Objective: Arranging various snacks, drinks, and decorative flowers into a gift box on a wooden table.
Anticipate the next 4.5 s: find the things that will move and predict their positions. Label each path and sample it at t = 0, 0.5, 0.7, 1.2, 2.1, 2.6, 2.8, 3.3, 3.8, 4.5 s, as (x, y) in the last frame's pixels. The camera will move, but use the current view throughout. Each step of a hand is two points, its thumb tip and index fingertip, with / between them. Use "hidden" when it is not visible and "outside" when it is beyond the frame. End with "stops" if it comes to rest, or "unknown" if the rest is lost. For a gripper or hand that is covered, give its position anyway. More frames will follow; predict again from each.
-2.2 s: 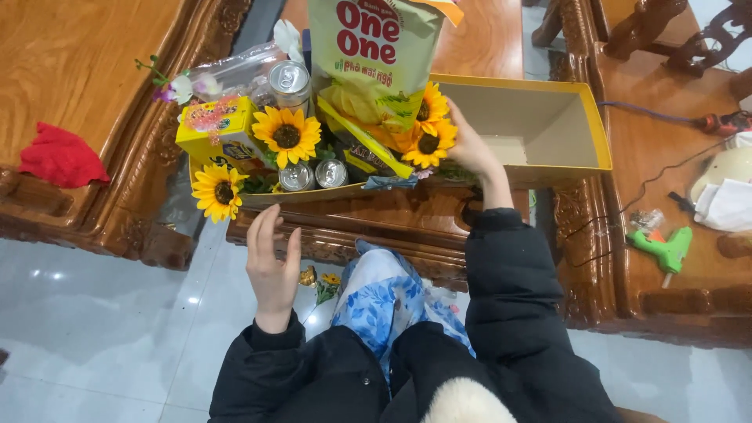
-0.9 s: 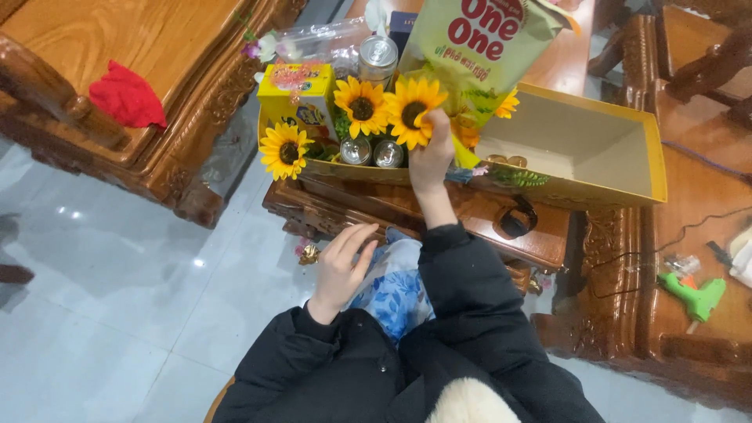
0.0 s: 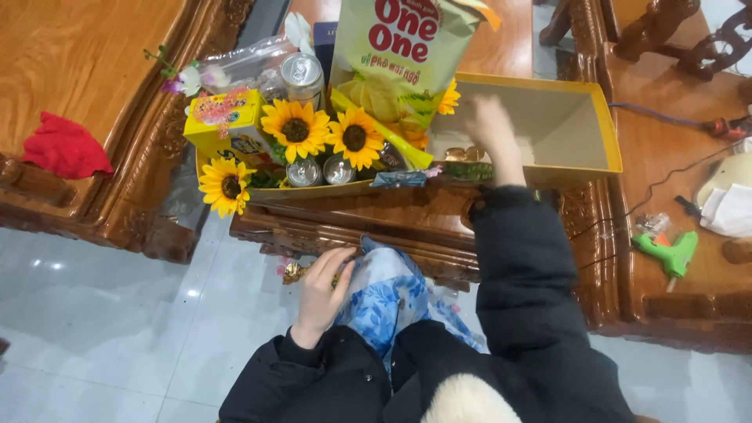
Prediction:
artificial sunflower: (448, 98) (443, 96) (442, 96) (438, 95) (424, 270) (113, 108) (175, 35) (275, 72) (262, 82) (262, 82)
left hand: (352, 261)/(356, 248) (354, 271)/(353, 252) (354, 271)/(355, 252) (348, 274)/(349, 255) (428, 300)/(425, 272) (167, 128)/(128, 118) (210, 43)/(180, 25) (281, 94)/(274, 80) (355, 193)/(351, 183) (359, 196)/(360, 182)
right hand: (467, 120)/(469, 96) (434, 99)/(436, 82) (447, 88)/(452, 74) (419, 96)/(430, 63) (414, 279)/(427, 255) (413, 298)/(427, 262) (416, 302)/(428, 266) (418, 304)/(426, 270) (424, 292)/(426, 269) (480, 227)/(498, 210)

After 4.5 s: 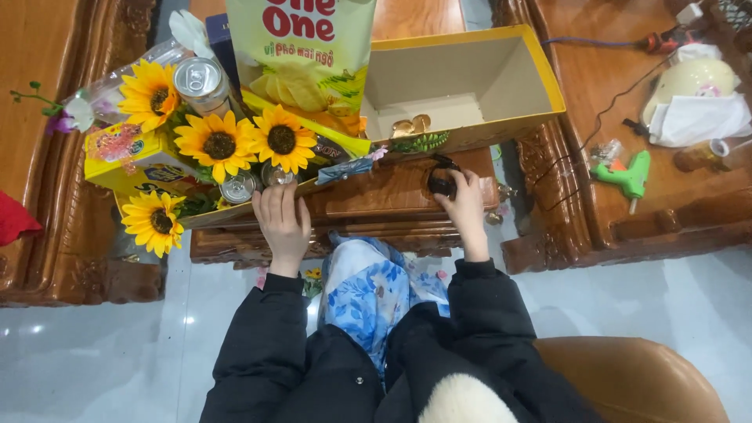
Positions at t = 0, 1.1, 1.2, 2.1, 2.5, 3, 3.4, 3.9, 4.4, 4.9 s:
gold foil ornament: (411, 126) (411, 126) (411, 126) (402, 132) (395, 77) (240, 247) (191, 172) (205, 184) (200, 195) (200, 195)
left hand: (300, 195)/(295, 181) (293, 197)/(289, 182) (292, 198)/(289, 183) (293, 200)/(289, 185) (297, 200)/(286, 184) (248, 251)/(228, 235) (173, 189)/(173, 164) (192, 197)/(182, 177) (312, 187)/(297, 172) (313, 182)/(305, 172)
right hand: (436, 197)/(450, 175) (441, 161)/(447, 148) (441, 162)/(445, 152) (413, 137)/(415, 134) (415, 76)/(419, 97) (306, 254)/(290, 250) (340, 241)/(326, 229) (359, 232)/(349, 217) (388, 206)/(383, 195) (326, 56)/(350, 7)

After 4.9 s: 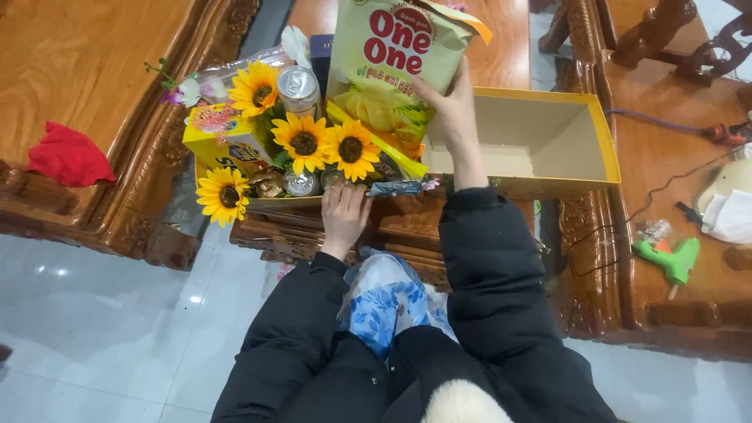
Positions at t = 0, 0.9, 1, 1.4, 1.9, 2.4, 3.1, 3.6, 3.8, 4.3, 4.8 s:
One One snack bag: (390, 71) (589, 99) (577, 110) (561, 126) (560, 133) stops
silver drink can: (298, 90) (298, 90) (298, 90) (298, 90) (298, 90) (298, 90) (298, 90) (309, 94) (303, 86) (470, 57) hidden
left hand: (367, 196)/(363, 185) (365, 195)/(363, 184) (364, 195)/(363, 184) (373, 194)/(362, 189) (373, 195)/(364, 188) (368, 203)/(361, 193) (309, 138)/(304, 121) (309, 118)/(316, 79) (312, 117)/(309, 64) (460, 74)/(486, 10) (476, 140)/(484, 129)
right hand: (413, 88)/(443, 49) (607, 113)/(647, 99) (592, 125)/(627, 107) (582, 135)/(608, 128) (580, 173)/(635, 161) (390, 174)/(404, 151) (406, 213)/(442, 184) (459, 221)/(479, 200) (464, 225)/(482, 205) (487, 234)/(507, 215) (536, 238)/(559, 220)

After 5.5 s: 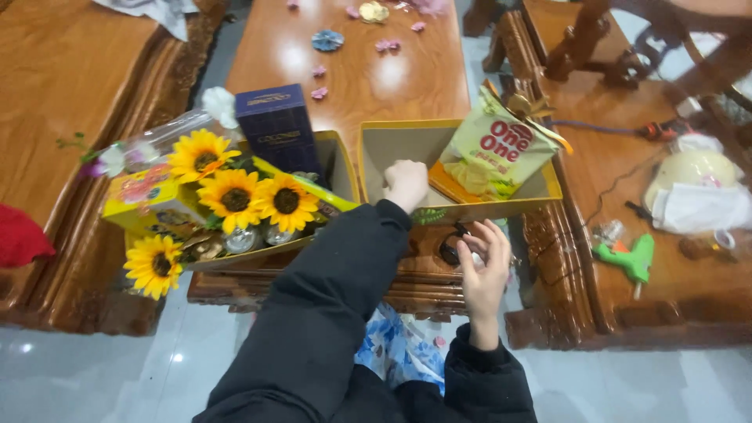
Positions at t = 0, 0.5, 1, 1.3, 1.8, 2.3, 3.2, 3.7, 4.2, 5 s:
artificial sunflower: (286, 201) (286, 201) (286, 201) (286, 201) (286, 201) (272, 161) (228, 156) (235, 154) (273, 191) (273, 191)
artificial sunflower: (203, 159) (203, 159) (203, 159) (203, 159) (203, 159) (203, 159) (174, 168) (174, 163) (152, 184) (152, 184)
artificial sunflower: (235, 199) (235, 199) (226, 190) (224, 174) (240, 170) (217, 182) (191, 197) (187, 193) (212, 187) (286, 224)
silver drink can: (280, 234) (280, 234) hidden hidden hidden (255, 219) (424, 166) (429, 176) (426, 176) (415, 198)
silver drink can: (242, 240) (242, 240) hidden hidden hidden hidden hidden hidden hidden (244, 218)
left hand: (414, 182)/(411, 179) (396, 228)/(380, 202) (240, 227)/(240, 214) (227, 225)/(225, 200) (247, 244)/(237, 223) (224, 238)/(209, 218) (242, 174)/(242, 163) (249, 189)/(238, 161) (216, 197)/(208, 195) (245, 221)/(216, 203)
right hand: (462, 240)/(477, 220) (422, 241)/(437, 219) (264, 227)/(256, 211) (266, 234)/(268, 215) (259, 233)/(264, 207) (252, 227)/(250, 205) (429, 167)/(429, 138) (420, 190)/(420, 172) (421, 196)/(423, 162) (253, 254)/(252, 212)

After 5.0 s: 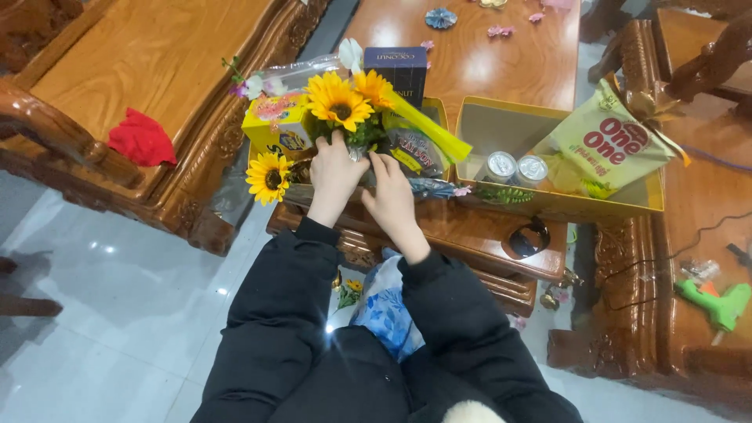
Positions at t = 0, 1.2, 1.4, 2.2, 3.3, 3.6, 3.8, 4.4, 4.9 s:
silver drink can: (360, 159) (554, 135) (553, 130) (560, 134) (560, 134) (558, 135) (554, 135) (533, 130) (529, 128)
silver drink can: hidden (362, 137) (362, 137) hidden (698, 177) (654, 150) (608, 145) (576, 136) (572, 137)
left hand: (361, 161)/(340, 139) (348, 159)/(340, 148) (350, 160)/(342, 151) (358, 150)/(356, 128) (679, 199)/(691, 133) (540, 170)/(547, 86) (552, 176)/(545, 116) (533, 166)/(525, 121) (522, 174)/(519, 137)
right hand: (361, 192)/(372, 153) (517, 136)/(577, 118) (513, 137)/(575, 114) (551, 217)/(602, 198) (597, 210)/(643, 191) (592, 169)/(640, 145) (556, 163)/(594, 150) (528, 161)/(567, 133) (522, 167)/(551, 149)

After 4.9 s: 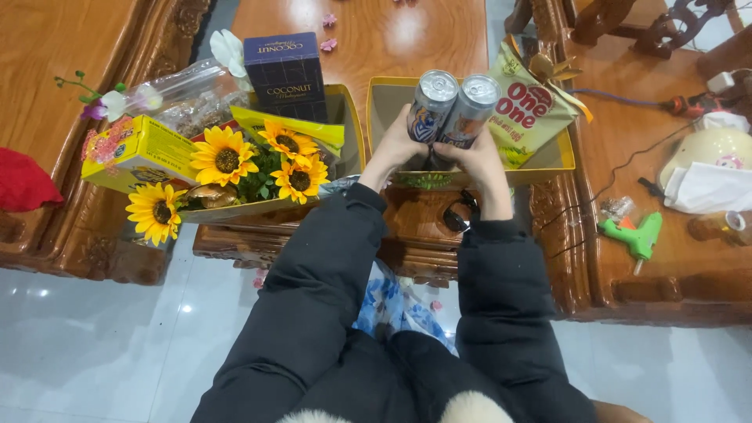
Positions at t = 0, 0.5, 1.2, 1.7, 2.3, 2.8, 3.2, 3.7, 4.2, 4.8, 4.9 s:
One One snack bag: (522, 109) (522, 109) (522, 109) (522, 109) (522, 109) (515, 115) (527, 104) (521, 115) (517, 112) (481, 132) (481, 132)
dark blue coconut box: (286, 76) (286, 76) (295, 79) (347, 81) (407, 84) (415, 79) (408, 82) (401, 70) (394, 81) (366, 93) (366, 93)
left hand: (434, 152)/(426, 114) (427, 156)/(418, 103) (286, 83)/(277, 43) unknown
right hand: (431, 147)/(457, 122) (435, 150)/(465, 123) (455, 189)/(494, 147) (441, 204)/(458, 168) (443, 204)/(458, 169) (525, 109)/(563, 84) (552, 101)/(576, 87) (550, 109)/(565, 97) (543, 106)/(573, 93) (488, 202)/(520, 178) (441, 227)/(466, 196)

